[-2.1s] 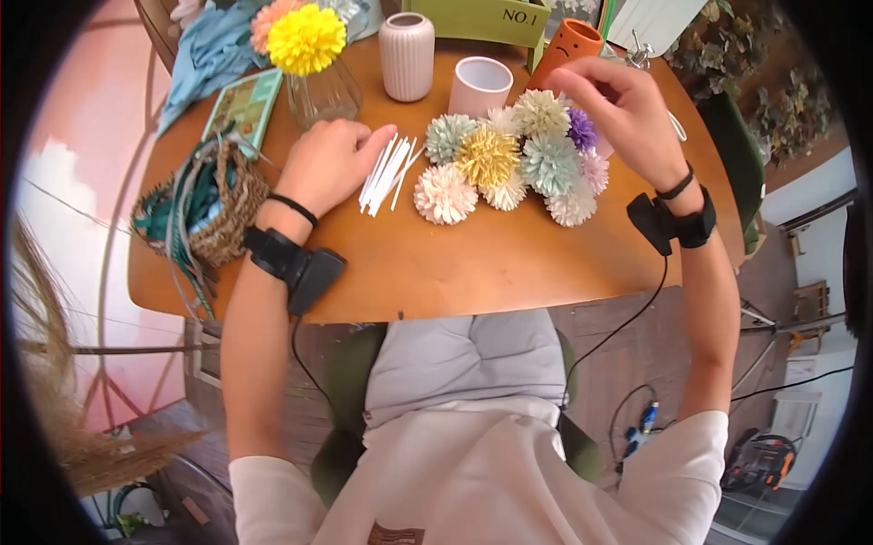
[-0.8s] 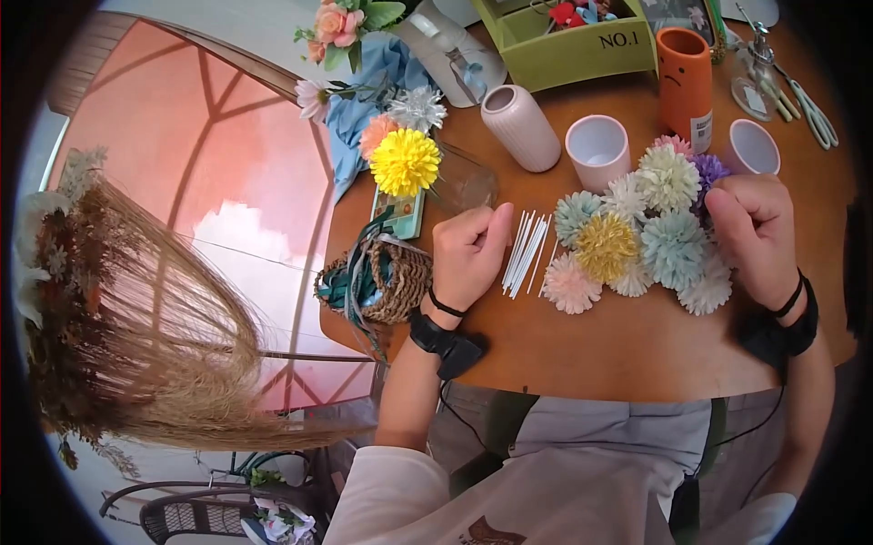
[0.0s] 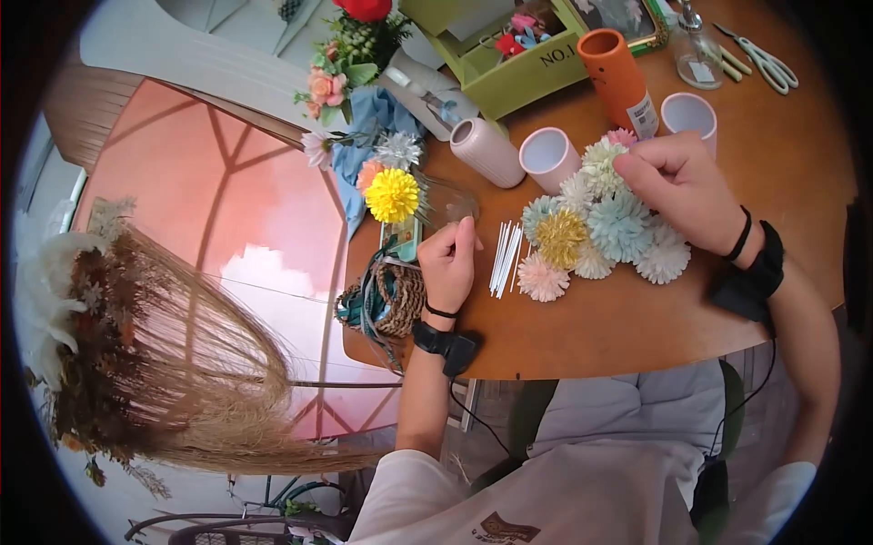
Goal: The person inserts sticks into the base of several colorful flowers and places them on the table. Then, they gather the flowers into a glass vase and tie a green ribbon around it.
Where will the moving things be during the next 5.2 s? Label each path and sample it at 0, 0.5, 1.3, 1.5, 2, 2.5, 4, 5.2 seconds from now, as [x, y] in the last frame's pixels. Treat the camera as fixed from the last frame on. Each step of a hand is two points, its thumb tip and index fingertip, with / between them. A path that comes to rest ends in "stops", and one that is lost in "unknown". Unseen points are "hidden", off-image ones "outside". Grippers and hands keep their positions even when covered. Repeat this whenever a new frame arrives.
yellow flower head: [391, 195] [391, 195] [322, 188] [332, 205] [391, 217] [347, 242] [606, 289] [606, 289]
silver flower head: [400, 151] [400, 151] [400, 151] [400, 151] [400, 151] [400, 151] [400, 151] [327, 129]
thin white stick: hidden hidden [383, 203] [408, 197] [426, 238] [450, 266] hidden hidden
left hand: [468, 221]/[473, 244] [390, 234]/[389, 229] [307, 215]/[303, 210] [304, 228]/[306, 221] [357, 241]/[361, 236] [317, 263]/[327, 255] [447, 237]/[443, 214] [306, 138]/[308, 132]
right hand: [618, 165]/[657, 190] [618, 161]/[656, 186] [617, 157]/[647, 194] [618, 156]/[640, 188] [454, 244]/[468, 230] [478, 246]/[490, 240] [759, 235]/[761, 272] [748, 258]/[749, 286]

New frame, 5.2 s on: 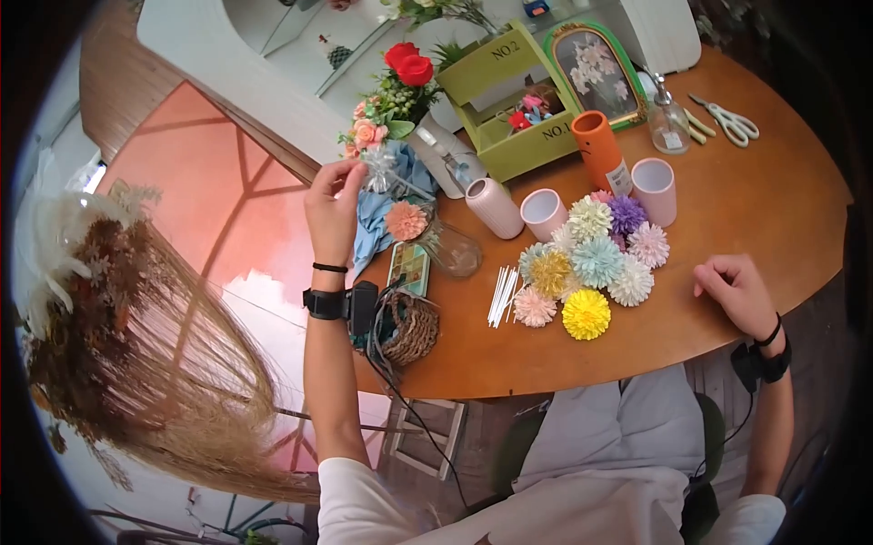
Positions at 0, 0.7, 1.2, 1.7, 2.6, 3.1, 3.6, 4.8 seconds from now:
silver flower head: [378, 168] [446, 205] [392, 230] [458, 257] [558, 243] stops
peach flower head: [405, 221] [405, 221] [405, 221] [405, 221] [409, 220] [411, 220] [406, 171] [625, 231]
thin white stick: [413, 188] [446, 246] [469, 285] hidden hidden hidden hidden hidden
thin white stick: hidden hidden hidden hidden hidden [433, 245] [455, 190] [606, 171]
left hand: [362, 171]/[362, 167] [415, 213]/[418, 206] [369, 243]/[374, 232] [428, 262]/[434, 258] [418, 206]/[417, 195] [397, 217]/[391, 211] [379, 178]/[385, 169] [611, 196]/[614, 181]
right hand: [698, 272]/[704, 296] [460, 233]/[481, 233] [478, 283]/[479, 275] [506, 247]/[504, 240] [619, 198]/[619, 191] [603, 209]/[606, 206] [504, 202]/[511, 198] [637, 207]/[649, 213]

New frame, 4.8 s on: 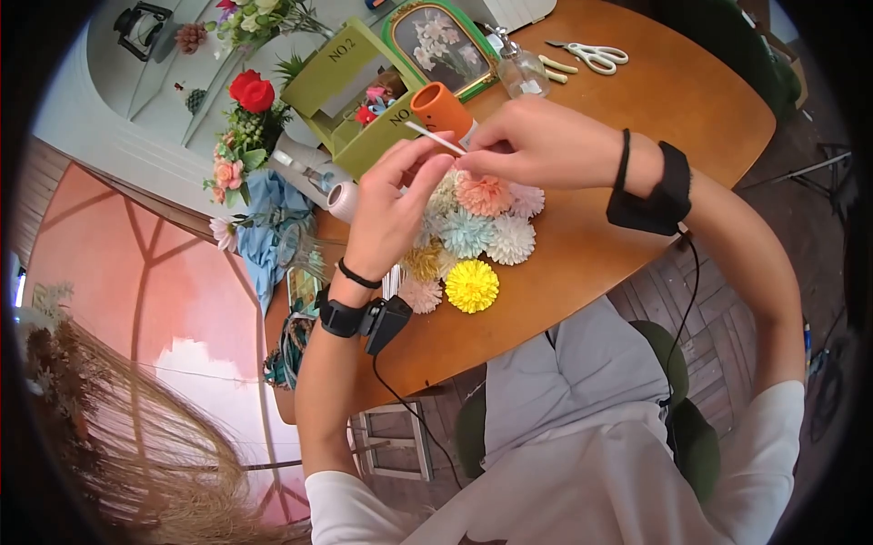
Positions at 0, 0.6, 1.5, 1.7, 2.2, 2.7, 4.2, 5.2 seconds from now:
thin white stick: [436, 138] [361, 288] hidden hidden hidden hidden hidden hidden
left hand: [446, 161]/[449, 146] [365, 276]/[359, 291] [354, 229]/[362, 254] [353, 230]/[361, 258] [362, 227]/[368, 254] stops
right hand: [475, 163]/[497, 165] [485, 178]/[507, 187] [506, 79]/[533, 93] [529, 83]/[544, 95] [531, 87]/[538, 98] [529, 91]/[531, 102] [521, 93]/[539, 105] [520, 94]/[534, 106]

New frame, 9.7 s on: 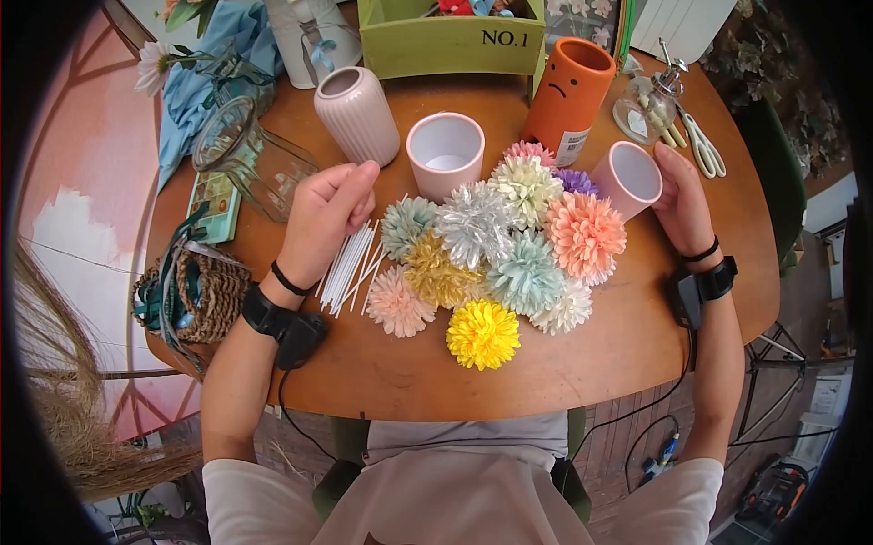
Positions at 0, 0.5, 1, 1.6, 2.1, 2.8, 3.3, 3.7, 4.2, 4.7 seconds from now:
thin white stick: hidden hidden hidden hidden hidden [375, 203] [359, 212] [419, 238] [565, 258] [578, 278]
right hand: [659, 143]/[661, 171] [660, 143]/[661, 170] [655, 148]/[647, 163] [672, 151]/[675, 177] [675, 151]/[680, 184] [676, 151]/[674, 174] [704, 145]/[703, 177] [512, 266]/[489, 240] [635, 200]/[593, 219] [636, 219]/[591, 200]

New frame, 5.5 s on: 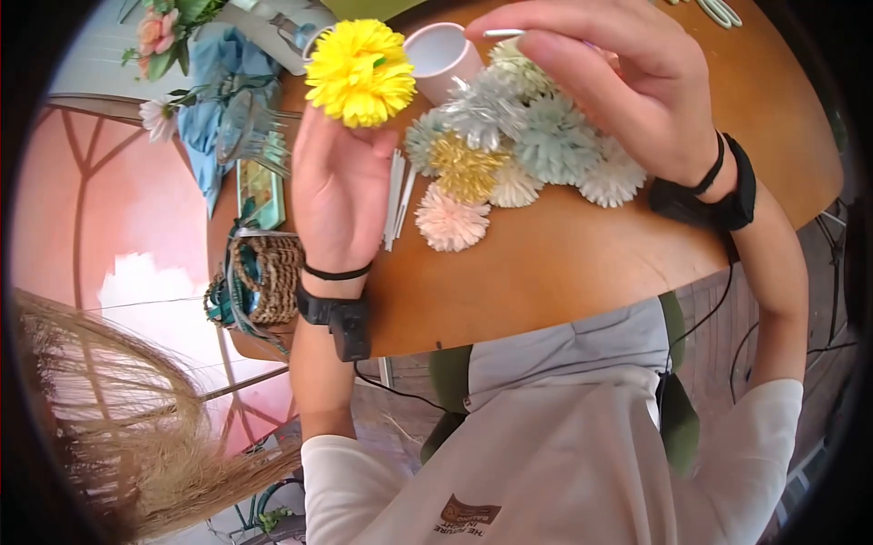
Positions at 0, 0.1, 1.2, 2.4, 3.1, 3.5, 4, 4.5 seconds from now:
yellow flower head: [359, 74] [367, 72] [406, 92] [405, 82] [385, 80] [381, 82] stops
thin white stick: [507, 33] [501, 35] [515, 4] [511, 32] [490, 37] [493, 45] [493, 41] [488, 53]
left hand: [314, 121]/[336, 72] [320, 115]/[345, 71] [361, 116]/[379, 70] [348, 108]/[376, 71] [346, 110]/[357, 73] [341, 110]/[356, 78] [332, 114]/[347, 81] [415, 125]/[436, 98]
right hand: [547, 50]/[494, 20] [537, 58]/[487, 39] [531, 60]/[517, 44] [619, 7]/outside [539, 33]/[497, 19] [523, 46]/[504, 31] [531, 36]/[513, 30] [537, 40]/[519, 55]

